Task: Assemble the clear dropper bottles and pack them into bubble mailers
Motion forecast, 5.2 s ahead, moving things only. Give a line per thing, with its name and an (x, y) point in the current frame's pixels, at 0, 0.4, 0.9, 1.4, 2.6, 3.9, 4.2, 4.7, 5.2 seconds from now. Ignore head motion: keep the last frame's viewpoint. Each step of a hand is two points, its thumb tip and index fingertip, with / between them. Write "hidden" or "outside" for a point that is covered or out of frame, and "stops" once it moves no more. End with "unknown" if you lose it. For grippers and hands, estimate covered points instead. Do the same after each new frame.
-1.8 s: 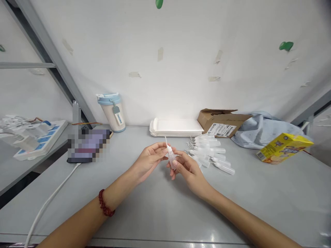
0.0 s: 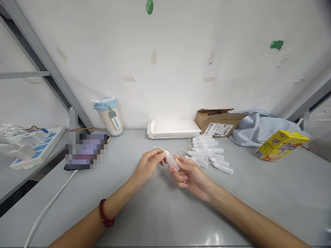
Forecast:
left hand: (166, 152)/(169, 161) (168, 154)/(169, 160) (171, 162)/(174, 163) (170, 159)/(171, 160) (170, 160)/(172, 164) (170, 160)/(171, 171) (170, 160)/(170, 166) (170, 163)/(170, 167) (168, 157)/(169, 169)
right hand: (176, 159)/(175, 163) (176, 158)/(174, 163) (175, 160)/(172, 163) (172, 166)/(172, 162) (175, 158)/(174, 164) (177, 161)/(174, 159) (175, 159)/(174, 164) (176, 155)/(185, 169) (175, 160)/(172, 162)

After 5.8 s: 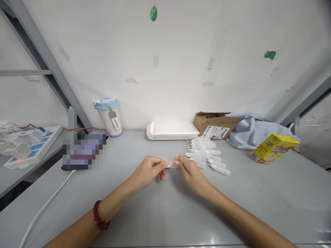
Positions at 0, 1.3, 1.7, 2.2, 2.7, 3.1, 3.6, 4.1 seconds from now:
clear dropper bottle: (173, 164) (178, 155) (177, 155) (177, 156) (176, 158) stops
left hand: (171, 162)/(166, 175) (166, 156)/(165, 161) (164, 153)/(167, 160) (165, 155)/(167, 159) (165, 155)/(167, 159) (166, 156)/(166, 164) stops
right hand: (176, 160)/(174, 169) (183, 154)/(179, 158) (182, 154)/(178, 157) (182, 155)/(177, 158) (182, 155)/(177, 159) (180, 158)/(175, 160) stops

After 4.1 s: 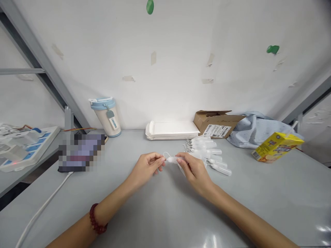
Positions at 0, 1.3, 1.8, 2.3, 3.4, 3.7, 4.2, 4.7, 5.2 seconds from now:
clear dropper bottle: (174, 160) (158, 145) stops
clear dropper bottle: hidden hidden hidden (182, 166) (174, 169) (176, 167) (175, 168) (175, 171) (175, 171)
left hand: (166, 157)/(166, 164) (147, 150)/(149, 146) (148, 151)/(148, 144) (151, 150)/(151, 145) (164, 156)/(163, 165) (164, 158)/(164, 165) (165, 160)/(165, 167) (165, 164)/(165, 172) (167, 165)/(166, 172)
right hand: (179, 159)/(175, 161) (182, 165)/(183, 163) (181, 165)/(185, 164) (179, 172)/(184, 166) (173, 171)/(175, 176) stops

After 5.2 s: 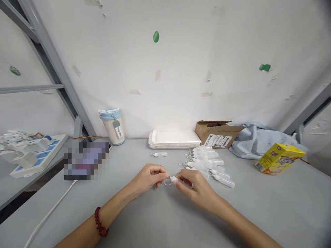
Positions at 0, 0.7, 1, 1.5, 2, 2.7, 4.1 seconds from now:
clear dropper bottle: (177, 180) (178, 179) (177, 177) (176, 178) (179, 178) (160, 160) (161, 159)
left hand: (169, 174)/(168, 182) (170, 173)/(169, 179) (171, 173)/(169, 180) (172, 174)/(168, 184) (172, 177)/(170, 184) (154, 160)/(154, 163) (157, 161)/(158, 160)
right hand: (177, 181)/(179, 187) (177, 176)/(180, 183) (178, 177)/(181, 183) (177, 180)/(181, 186) (178, 173)/(180, 171) (190, 165)/(188, 160) (190, 179)/(190, 171)

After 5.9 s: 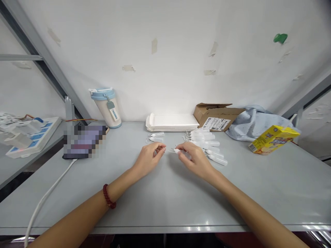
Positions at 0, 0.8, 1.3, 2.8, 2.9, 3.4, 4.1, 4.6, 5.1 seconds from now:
clear dropper bottle: (180, 152) (181, 150) (180, 152) (180, 156) (179, 156) (178, 155) (177, 163) (176, 160) (176, 159)
left hand: (165, 149)/(167, 148) (165, 150)/(167, 151) (167, 151)/(169, 153) (167, 154)/(170, 157) (168, 154)/(170, 158) (169, 155)/(171, 154) (170, 163)/(168, 168) (170, 155)/(169, 164) (171, 157)/(169, 164)
right hand: (180, 152)/(176, 152) (180, 150)/(176, 151) (178, 151)/(174, 153) (177, 155)/(174, 158) (177, 156)/(175, 159) (177, 155)/(178, 155) (176, 161)/(178, 162) (176, 157)/(179, 159) (176, 155)/(179, 157)

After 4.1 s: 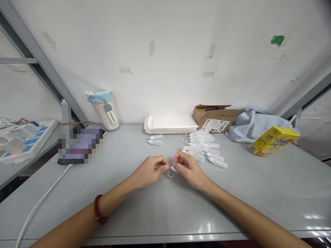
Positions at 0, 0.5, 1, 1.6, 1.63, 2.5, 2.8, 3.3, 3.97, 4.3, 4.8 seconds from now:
clear dropper bottle: (176, 167) (175, 164) (175, 163) (176, 161) (176, 160) (177, 166) (176, 166) (155, 147) (156, 145) stops
clear dropper bottle: hidden hidden hidden hidden hidden hidden hidden (187, 146) (186, 148) (187, 147) (179, 147)
left hand: (169, 167)/(167, 172) (169, 159)/(168, 168) (170, 160)/(168, 168) (169, 158)/(167, 166) (169, 157)/(167, 165) (172, 165)/(169, 172) (170, 164)/(168, 170) (149, 146)/(144, 151) (148, 146)/(144, 151) (148, 145)/(145, 149) (165, 155)/(166, 152)
right hand: (175, 165)/(177, 166) (175, 161)/(178, 163) (175, 159)/(178, 161) (177, 157)/(180, 160) (177, 157)/(180, 160) (178, 162)/(179, 165) (177, 161)/(178, 163) (188, 147)/(184, 144) (186, 151)/(184, 148) (186, 146)/(184, 146) (183, 144)/(182, 143)

